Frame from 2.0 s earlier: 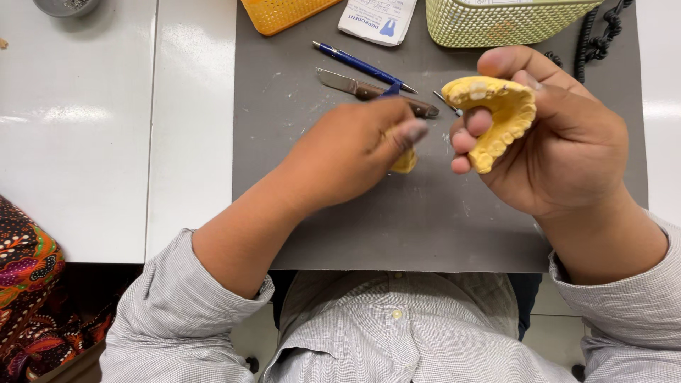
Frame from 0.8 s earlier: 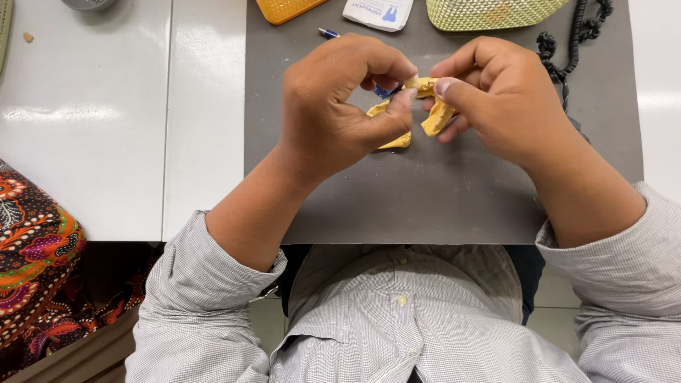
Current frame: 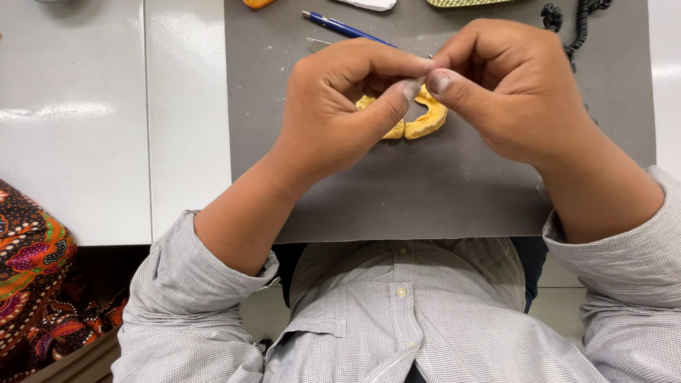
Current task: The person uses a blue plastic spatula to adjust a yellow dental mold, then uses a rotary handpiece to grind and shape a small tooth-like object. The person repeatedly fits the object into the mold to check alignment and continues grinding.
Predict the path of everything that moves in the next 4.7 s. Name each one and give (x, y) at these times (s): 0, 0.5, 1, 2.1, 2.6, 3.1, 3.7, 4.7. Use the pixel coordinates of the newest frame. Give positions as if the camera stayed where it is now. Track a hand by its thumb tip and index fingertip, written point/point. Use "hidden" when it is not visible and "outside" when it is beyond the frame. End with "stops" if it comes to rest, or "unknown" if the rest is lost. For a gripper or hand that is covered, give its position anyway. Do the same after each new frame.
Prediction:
small white tooth crown: (422, 80) (406, 80) (413, 87) (417, 97) stops
black rotary handpiece: hidden (490, 52) (481, 66) (463, 92) stops
left hand: (407, 85)/(417, 69) (395, 83)/(400, 51) (402, 87)/(396, 58) (411, 97)/(395, 73) stops
right hand: (435, 77)/(435, 74) (489, 65)/(494, 46) (428, 101)/(482, 84) (418, 112)/(477, 103) (415, 106)/(472, 105) (415, 107)/(471, 106) (414, 106)/(471, 105) (416, 109)/(471, 112)

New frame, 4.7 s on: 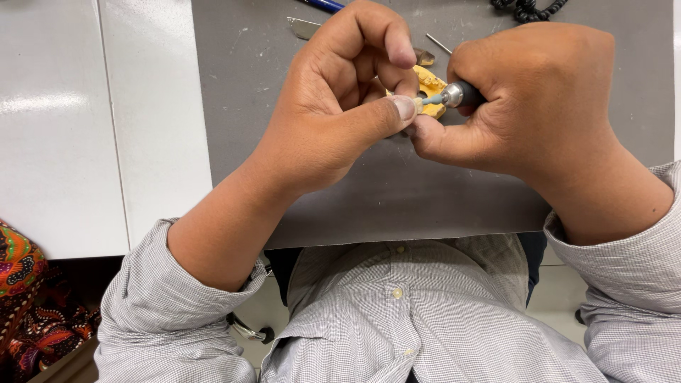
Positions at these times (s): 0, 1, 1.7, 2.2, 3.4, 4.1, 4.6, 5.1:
yellow horseshoe-shaped dental mold: (431, 87) (431, 87) (431, 87) (429, 93) (430, 83) (461, 70) (445, 75) (437, 71)
small white tooth crown: (418, 104) (392, 72) (396, 34) (400, 26) (415, 56) (429, 62) (420, 63) (408, 57)
black rotary handpiece: (467, 94) (503, 54) (509, 16) (566, 31) stops
left hand: (405, 103)/(395, 71) (385, 71)/(386, 38) (390, 45)/(393, 18) (396, 44)/(397, 4) (405, 66)/(419, 34) (418, 71)/(432, 40) (419, 77)/(424, 25) (404, 71)/(390, 61)
right hand: (415, 107)/(479, 111) (458, 92)/(494, 57) (481, 37)/outside (416, 116)/(444, 75) (425, 85)/(404, 51) (442, 100)/(428, 30) (435, 123)/(426, 30) (441, 103)/(460, 7)

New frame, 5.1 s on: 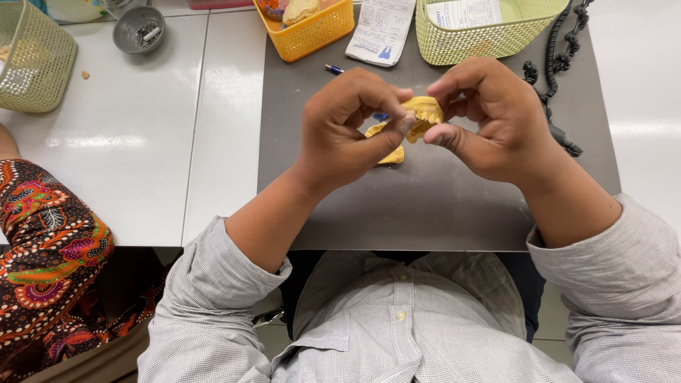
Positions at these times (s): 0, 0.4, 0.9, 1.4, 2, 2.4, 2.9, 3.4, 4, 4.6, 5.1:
yellow horseshoe-shaped dental mold: (424, 113) (415, 121) (469, 86) (422, 127) outside outside hidden hidden hidden hidden hidden
yellow full-palate dental mold: (387, 147) (387, 147) (393, 151) (401, 125) outside (502, 2) hidden hidden hidden hidden hidden
small white tooth crown: (410, 114) (405, 111) (463, 67) hidden hidden hidden hidden hidden hidden hidden hidden
pale yellow upper dental mold: hidden hidden hidden outside outside outside outside outside outside (381, 74) (392, 65)
light blue bite impression: hidden hidden hidden hidden hidden outside outside outside outside (332, 107) (399, 138)
left hand: (408, 122)/(400, 114) (405, 113)/(403, 96) (396, 170)/(403, 122) (416, 142)/(411, 86) (428, 144)/(434, 104) (412, 153)/(425, 125) (412, 163)/(425, 140) (410, 160)/(425, 137) (421, 146)/(434, 124) (357, 54)/(398, 52) (416, 155)/(426, 142)
right hand: (431, 142)/(439, 92) (429, 128)/(431, 97) (475, 68)/(481, 63) (419, 132)/(418, 107) outside outside (319, 1)/outside outside outside (363, 96)/(365, 70) (340, 23)/(339, 9)

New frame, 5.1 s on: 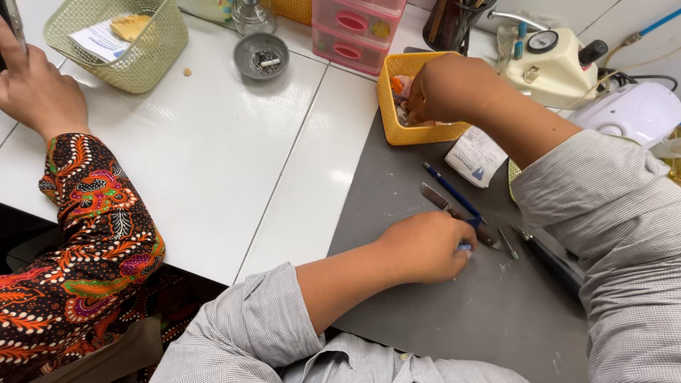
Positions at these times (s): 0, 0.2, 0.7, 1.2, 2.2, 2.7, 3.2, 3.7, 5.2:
pale yellow upper dental mold: (503, 199) (513, 200) (541, 204) (576, 234) (511, 244) (514, 255) (483, 263) (487, 262) (480, 260)
light blue bite impression: (465, 247) (465, 254) (440, 240) stops
small ivory tooth crown: hidden hidden (487, 188) (494, 222) (489, 228) (498, 232) (478, 234) (480, 232) (483, 240)
left hand: (466, 262)/(473, 251) (463, 265)/(469, 255) (476, 200)/(484, 191) (484, 220)/(489, 225) (478, 222)/(479, 228) (489, 228)/(485, 237) (480, 229)/(470, 233) (480, 225)/(474, 226) (478, 242)/(485, 229)
right hand: (419, 119)/(420, 107) (415, 112)/(417, 102) (503, 190)/(519, 179) (546, 231)/(541, 215) (544, 237)/(498, 220) (501, 256)/(501, 225) (479, 260)/(484, 239) (483, 256)/(485, 237) (491, 249)/(486, 235)

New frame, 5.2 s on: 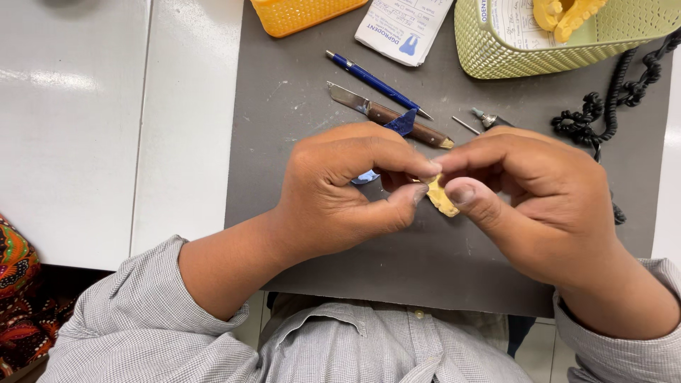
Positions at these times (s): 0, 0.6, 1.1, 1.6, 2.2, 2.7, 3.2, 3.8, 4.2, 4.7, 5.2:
black rotary handpiece: (498, 123) (498, 123) (498, 123) (498, 123) (528, 190) (476, 206) (468, 212) (466, 212) (463, 214) stops
small ivory tooth crown: (431, 180) (430, 186) (430, 197) (418, 180) (421, 193) (430, 221) (433, 232) stops
left hand: (419, 189)/(426, 170) (415, 195)/(417, 162) (417, 200)/(421, 140) (404, 184)/(407, 130) (406, 192)/(398, 156) (415, 218)/(405, 170) (419, 230)/(413, 170) (419, 228)/(413, 172) (416, 227)/(411, 174) stops
right hand: (448, 188)/(444, 162) (440, 198)/(445, 179) (431, 203)/(446, 180) (538, 192)/(581, 146) (488, 204)/(512, 173) (415, 233)/(481, 199) (413, 239)/(481, 209) (412, 238)/(480, 214) stops

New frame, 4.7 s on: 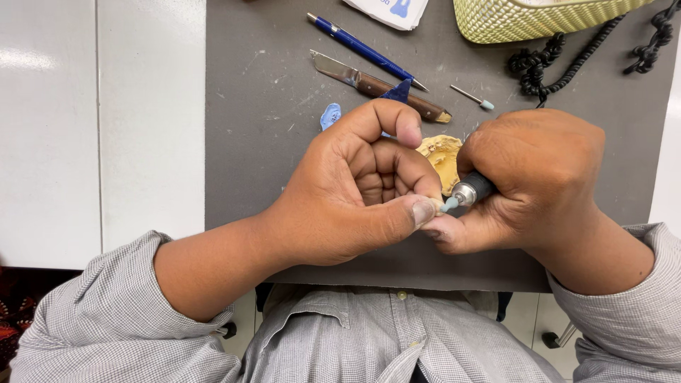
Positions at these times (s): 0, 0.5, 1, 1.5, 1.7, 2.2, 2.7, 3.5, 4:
black rotary handpiece: (476, 187) (475, 190) (476, 186) (473, 192) (470, 190) (470, 193) (478, 160) stops
small ivory tooth crown: (437, 205) (437, 206) (439, 207) (437, 208) (436, 209) (436, 207) (429, 164) stops
left hand: (422, 205)/(416, 141) (422, 205)/(414, 144) (424, 208)/(416, 148) (423, 209)/(414, 149) (423, 209)/(416, 151) (421, 208)/(417, 150) (406, 157)/(396, 121) stops
right hand: (413, 215)/(485, 180) (413, 212)/(483, 181) (416, 210)/(485, 180) (413, 213)/(481, 183) (412, 217)/(482, 185) (413, 218)/(479, 185) (405, 188)/(476, 165) stops

